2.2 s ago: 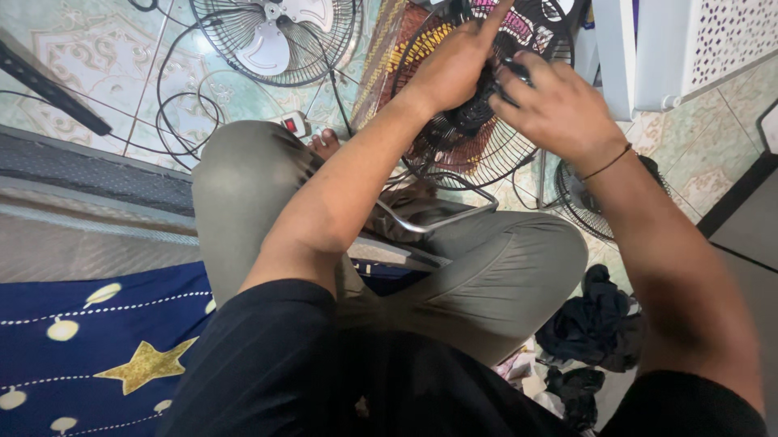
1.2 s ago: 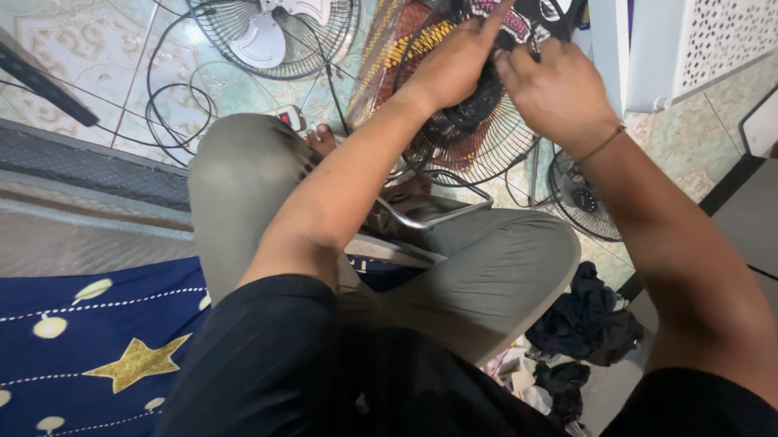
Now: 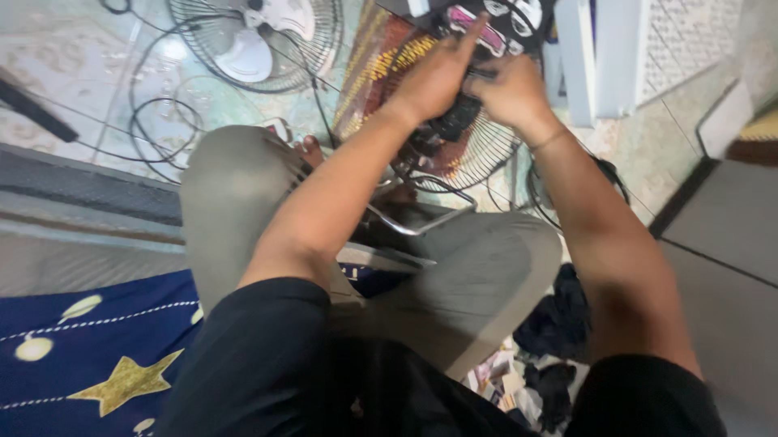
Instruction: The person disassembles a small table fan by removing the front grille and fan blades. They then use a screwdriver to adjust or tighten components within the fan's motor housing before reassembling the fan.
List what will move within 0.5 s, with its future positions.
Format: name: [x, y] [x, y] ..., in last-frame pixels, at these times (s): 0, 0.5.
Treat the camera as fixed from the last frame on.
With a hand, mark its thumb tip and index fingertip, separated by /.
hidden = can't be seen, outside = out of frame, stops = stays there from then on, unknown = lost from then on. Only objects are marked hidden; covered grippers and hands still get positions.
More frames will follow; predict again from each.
folding multi-tool screwdriver: [481, 75] [522, 106]
left hand: [454, 72]/[482, 8] [510, 88]/[518, 79]
right hand: [471, 82]/[475, 66] [528, 108]/[520, 88]

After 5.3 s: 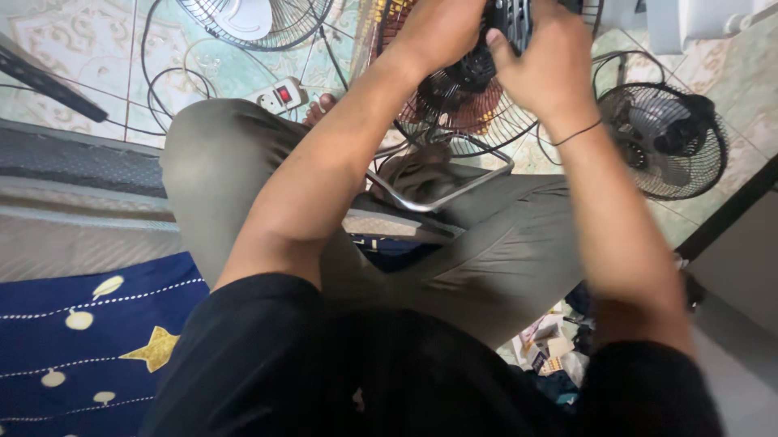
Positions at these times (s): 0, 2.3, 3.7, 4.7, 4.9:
folding multi-tool screwdriver: [513, 22] [513, 14] [501, 9] [508, 19] [510, 21]
right hand: [498, 40]/[527, 16] [489, 39]/[520, 24] [526, 17]/[504, 8] [530, 24]/outside [518, 48]/outside

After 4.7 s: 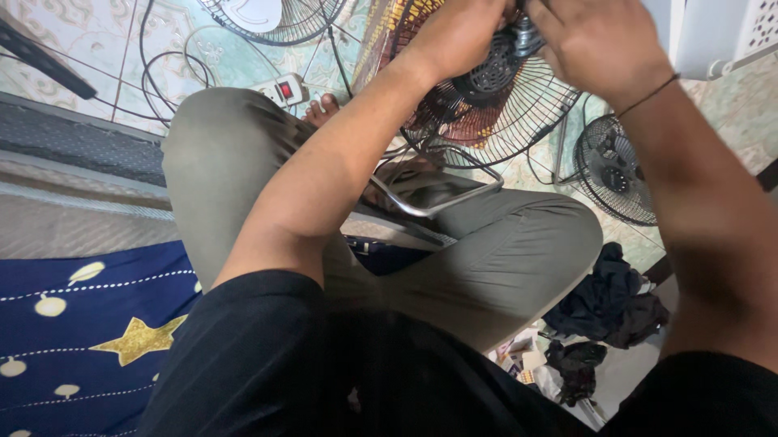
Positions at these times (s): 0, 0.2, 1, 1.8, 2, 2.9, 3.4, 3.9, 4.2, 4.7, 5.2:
folding multi-tool screwdriver: [525, 36] [526, 38] [539, 40] [529, 34] [528, 35] [530, 34] [524, 35] [520, 34] [523, 36] [550, 49] [614, 97]
black table fan with chrome stand: [486, 70] [484, 70] [488, 73] [487, 71] [487, 71] [485, 74] [483, 72] [479, 70] [482, 73] [478, 73] [509, 59]
left hand: [485, 29]/[503, 14] [487, 28]/[502, 16] [491, 28]/[505, 13] [494, 25]/[509, 5] [494, 27]/[509, 6] [485, 33]/[500, 16] [485, 30]/[504, 13] [486, 27]/[500, 15] [495, 35]/[506, 12] [483, 32]/[504, 18] [486, 35]/[551, 2]
right hand: [545, 43]/[536, 14] [531, 65]/[539, 16] [555, 58]/[546, 20] [564, 34]/[535, 22] [565, 35]/[538, 26] [558, 28]/[539, 15] [554, 34]/[533, 11] [521, 63]/[531, 8] [505, 62]/[536, 46] [524, 71]/[556, 61] [652, 83]/[611, 68]

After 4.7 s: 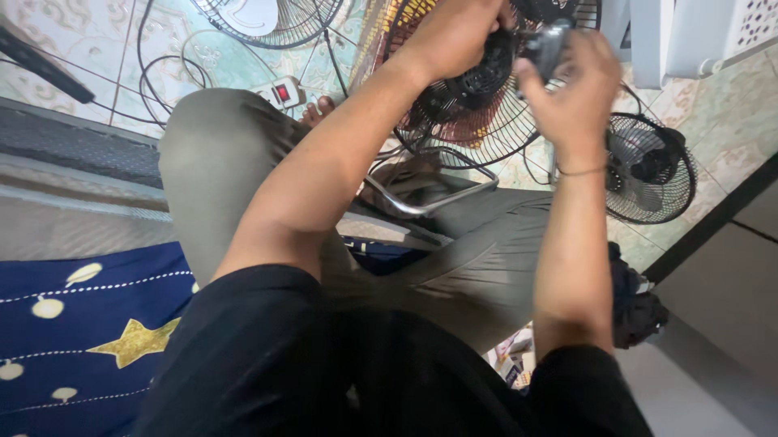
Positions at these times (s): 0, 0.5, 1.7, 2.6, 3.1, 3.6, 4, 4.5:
folding multi-tool screwdriver: [550, 49] [615, 95] [610, 107] [553, 136] [583, 119] [620, 72] [594, 73] [633, 111]
white three-blade fan propeller: [249, 15] [249, 15] [249, 15] outside outside outside outside [589, 22]
black table fan with chrome stand: [478, 73] [507, 58] [507, 58] [507, 58] [507, 58] [507, 58] [507, 58] [437, 37]
left hand: [483, 34]/[505, 19] [486, 36]/[550, 1] outside [259, 21]/outside outside outside [461, 75]/outside [443, 34]/[444, 11]
right hand: [524, 70]/[556, 60] [653, 80]/[612, 67] [600, 99]/[615, 74] [522, 140]/[531, 132] [568, 98]/[556, 118] [620, 44]/[615, 42] [593, 45]/[608, 42] [646, 80]/[666, 79]

